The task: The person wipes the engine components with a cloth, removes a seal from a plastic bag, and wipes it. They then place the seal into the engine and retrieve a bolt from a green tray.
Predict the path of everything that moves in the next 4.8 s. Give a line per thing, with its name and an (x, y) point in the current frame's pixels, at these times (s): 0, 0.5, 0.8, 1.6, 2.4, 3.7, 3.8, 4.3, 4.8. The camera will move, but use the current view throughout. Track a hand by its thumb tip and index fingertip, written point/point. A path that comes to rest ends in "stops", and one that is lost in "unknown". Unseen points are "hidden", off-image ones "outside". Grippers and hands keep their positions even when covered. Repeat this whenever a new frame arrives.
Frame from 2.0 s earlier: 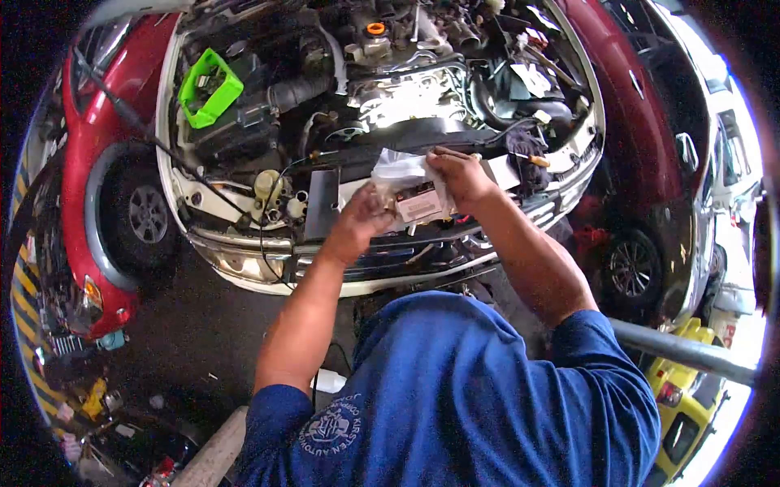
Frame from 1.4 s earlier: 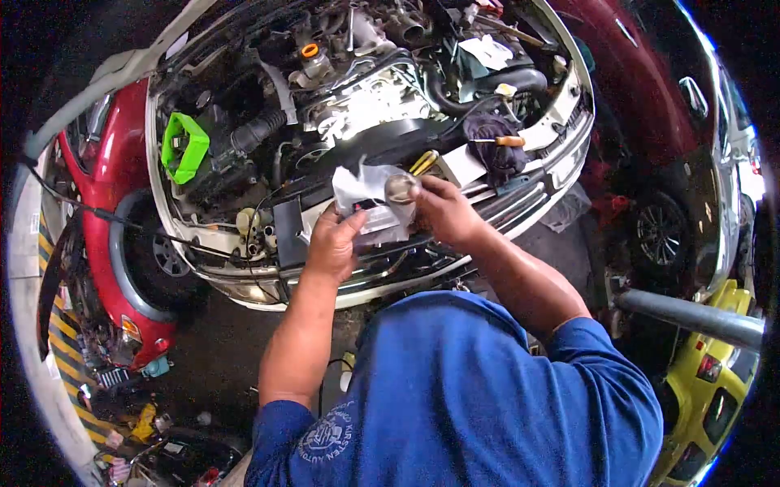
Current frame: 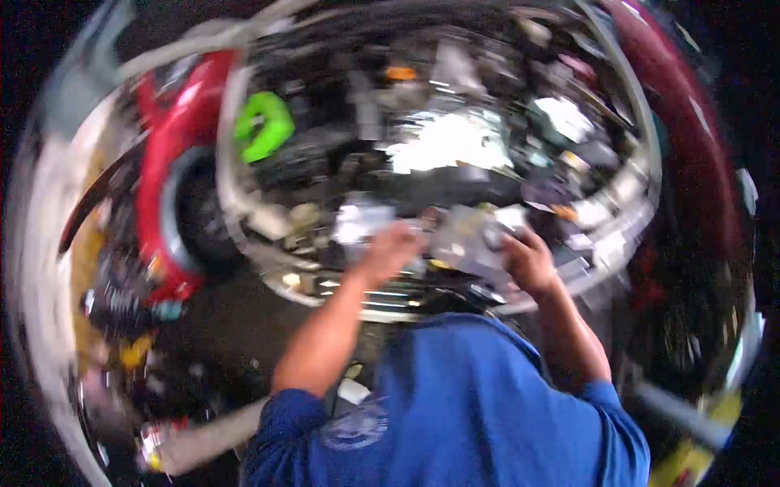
small clear plastic bag: (469, 241) (396, 261) (397, 272) (434, 277) (451, 286) (471, 285) (464, 278) (439, 293) (404, 287)
left hand: (420, 246)/(411, 236) (417, 280)/(412, 274) (418, 292)/(415, 288) (433, 290)/(440, 284) (443, 283)/(443, 275) (457, 309)/(460, 301) (454, 306)/(460, 299) (425, 296)/(431, 282) (396, 289)/(399, 288)
right hand: (504, 238)/(498, 237) (433, 288)/(431, 276) (422, 296)/(419, 290) (447, 290)/(452, 283) (458, 282)/(460, 282) (488, 289)/(490, 280) (481, 296)/(480, 288) (451, 302)/(445, 293) (431, 294)/(434, 287)

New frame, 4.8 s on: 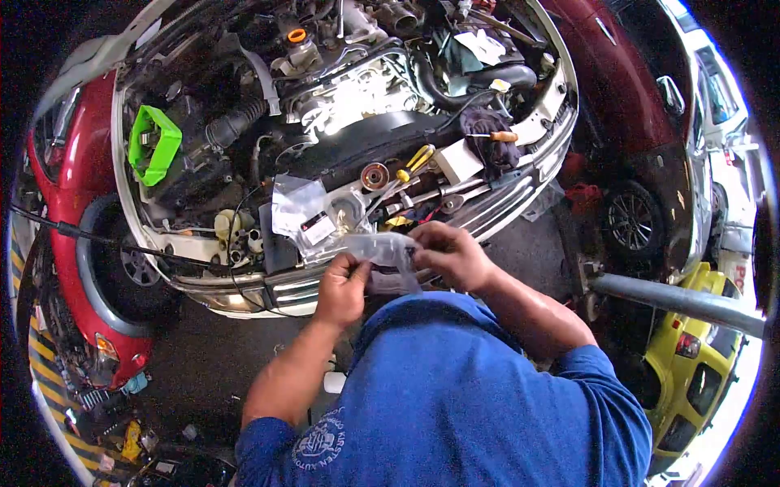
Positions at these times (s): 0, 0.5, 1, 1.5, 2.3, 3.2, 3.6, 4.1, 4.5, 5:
small clear plastic bag: (381, 261) (326, 335) hidden hidden hidden hidden hidden hidden hidden hidden
brown ring oil seal: (411, 254) (388, 195) (356, 196) hidden hidden hidden hidden hidden hidden hidden
dark purple cloth: (489, 139) (489, 139) (489, 139) (489, 139) (489, 131) (469, 110) (401, 102) (378, 94) (384, 92) (375, 76)
orange-handled screwdriver: (498, 136) (498, 136) (498, 136) (498, 136) (511, 131) (496, 139) (495, 126) (411, 91) (390, 84) (385, 86)
left hand: (371, 267)/(374, 264) (313, 337)/(309, 329) (314, 344)/(302, 340) (348, 234)/(339, 224) (479, 148)/(475, 149) (452, 102)/(456, 92) (377, 78)/(378, 78) (360, 68)/(358, 68) (371, 72)/(368, 70) (375, 77)/(368, 72)
right hand: (417, 257)/(415, 249) (396, 197)/(399, 193) (356, 198)/(359, 194) (410, 182)/(401, 168) (514, 147)/(511, 131) (503, 146)/(502, 140) (497, 132)/(498, 120) (433, 103)/(417, 84) (410, 95)/(395, 81) (395, 95)/(390, 85)

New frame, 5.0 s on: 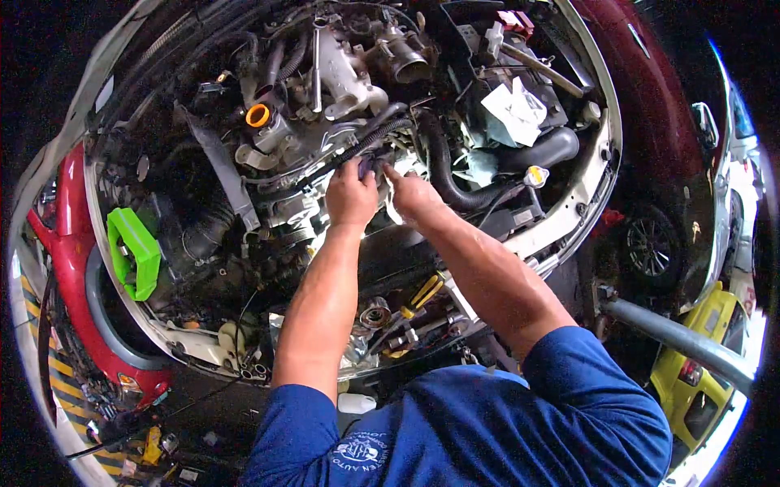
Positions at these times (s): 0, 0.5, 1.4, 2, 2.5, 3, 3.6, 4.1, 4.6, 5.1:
dark purple cloth: (370, 167) (374, 160) (380, 181) (362, 187) (375, 183) (369, 170) (402, 171) (473, 237) (521, 246) (521, 246)
orange-handled screwdriver: (386, 167) (391, 188) (397, 215) (379, 223) (382, 216) hidden hidden (538, 267) (556, 258) (514, 298)
left hand: (370, 172)/(361, 162) (374, 173)/(370, 162) (350, 184)/(350, 186) (343, 182)/(344, 195) (365, 196)/(342, 177) (403, 173)/(399, 161) (372, 169)/(369, 161) (443, 276)/(441, 261) (500, 297)/(495, 273) (349, 335)/(343, 317)
right hand: (399, 193)/(392, 171) (394, 200)/(400, 199) (387, 206)/(381, 200) (353, 198)/(350, 188) (357, 204)/(350, 198) (382, 186)/(384, 174) (396, 208)/(388, 199) (503, 227)/(491, 220) (551, 247)/(540, 230) (510, 280)/(500, 256)

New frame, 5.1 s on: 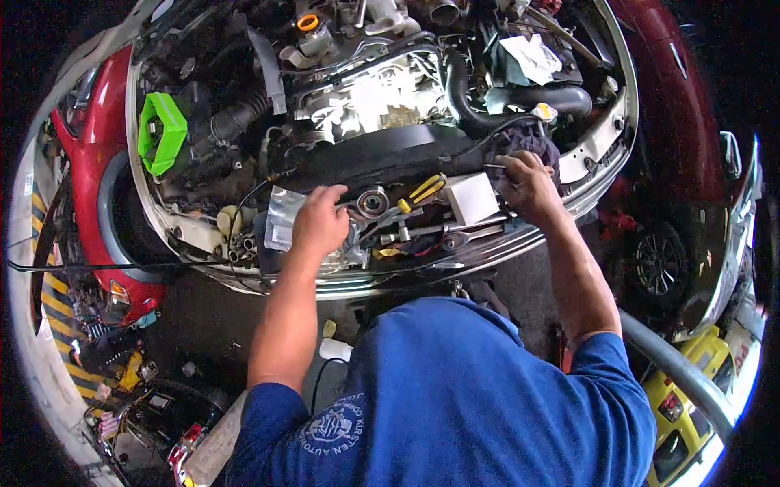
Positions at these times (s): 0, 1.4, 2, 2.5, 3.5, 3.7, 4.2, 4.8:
brown ring oil seal: hidden (318, 249) (266, 239) (264, 228) (224, 210) (224, 208) (251, 215) (264, 251)
orange-handled screwdriver: (507, 168) (529, 173) stops
left hand: (344, 210)/(342, 192) (305, 235)/(311, 229) (254, 241)/(253, 226) (258, 236)/(257, 216) (219, 226)/(219, 195) (217, 223)/(217, 191) (262, 247)/(239, 187) (293, 285)/(243, 210)
right hand: (509, 186)/(501, 159) (329, 271)/(323, 255) (308, 38)/(315, 24) (311, 38)/(313, 24) (300, 30)/(306, 22) (293, 30)/(298, 19) (280, 223)/(243, 216) (323, 278)/(261, 254)

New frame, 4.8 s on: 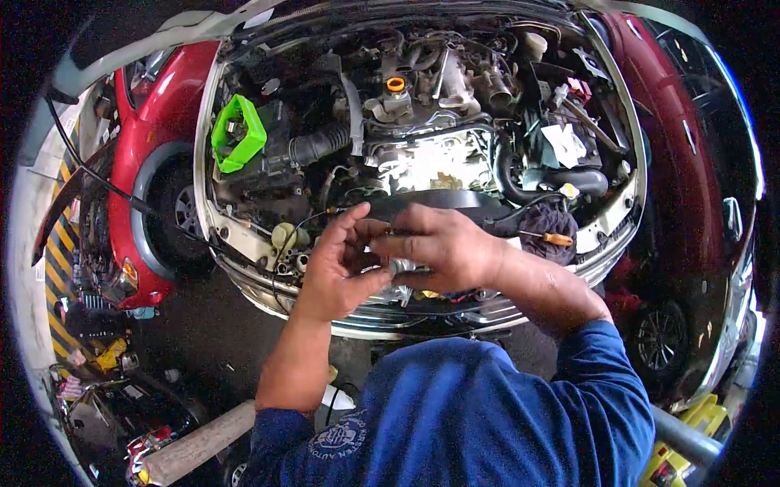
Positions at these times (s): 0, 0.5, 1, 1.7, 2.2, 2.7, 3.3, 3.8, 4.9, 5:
brown ring oil seal: (375, 245) (389, 253) (380, 235) (341, 226) (333, 207) (355, 199) (379, 230) (383, 234) (393, 242) (400, 246)
left hand: (388, 278)/(370, 208) (376, 262)/(372, 208) (370, 245)/(366, 209) (337, 233)/(332, 212) (328, 212)/(325, 191) (350, 216)/(345, 176) (367, 231)/(369, 200) (386, 260)/(381, 216) (392, 260)/(390, 232) (400, 261)/(400, 240)
right hand: (411, 279)/(379, 243) (422, 279)/(396, 248) (419, 274)/(399, 240) (392, 92)/(401, 88) (387, 87)/(392, 80) (399, 219)/(375, 204) (421, 243)/(391, 230) (421, 299)/(390, 260) (455, 287)/(392, 247) (474, 257)/(399, 236)

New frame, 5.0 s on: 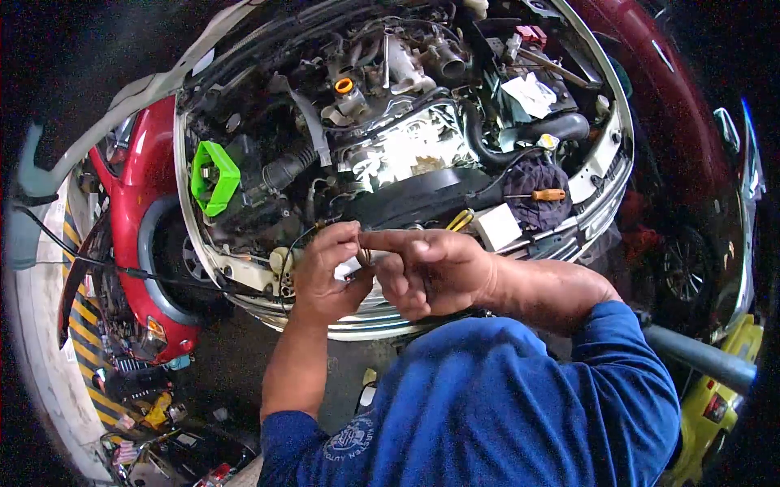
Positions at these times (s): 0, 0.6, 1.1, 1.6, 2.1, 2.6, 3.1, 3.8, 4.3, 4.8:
brown ring oil seal: (362, 251) (360, 245) (364, 244) (365, 249) (363, 244) (392, 235) (418, 254) hidden hidden hidden
left hand: (370, 264)/(356, 246) (348, 254)/(346, 226) (368, 267)/(353, 229) (372, 273)/(354, 234) (360, 260)/(353, 224) (391, 258)/(384, 217) (419, 278)/(391, 201) (458, 271)/(458, 221) (538, 184)/(543, 165) (528, 182)/(527, 175)
right hand: (419, 250)/(353, 244) (426, 247)/(382, 241) (417, 306)/(371, 258) (417, 299)/(376, 259) (420, 274)/(372, 248) (429, 295)/(402, 243) (433, 283)/(413, 232) (468, 278)/(460, 242) (554, 216)/(566, 195) (550, 214)/(560, 202)

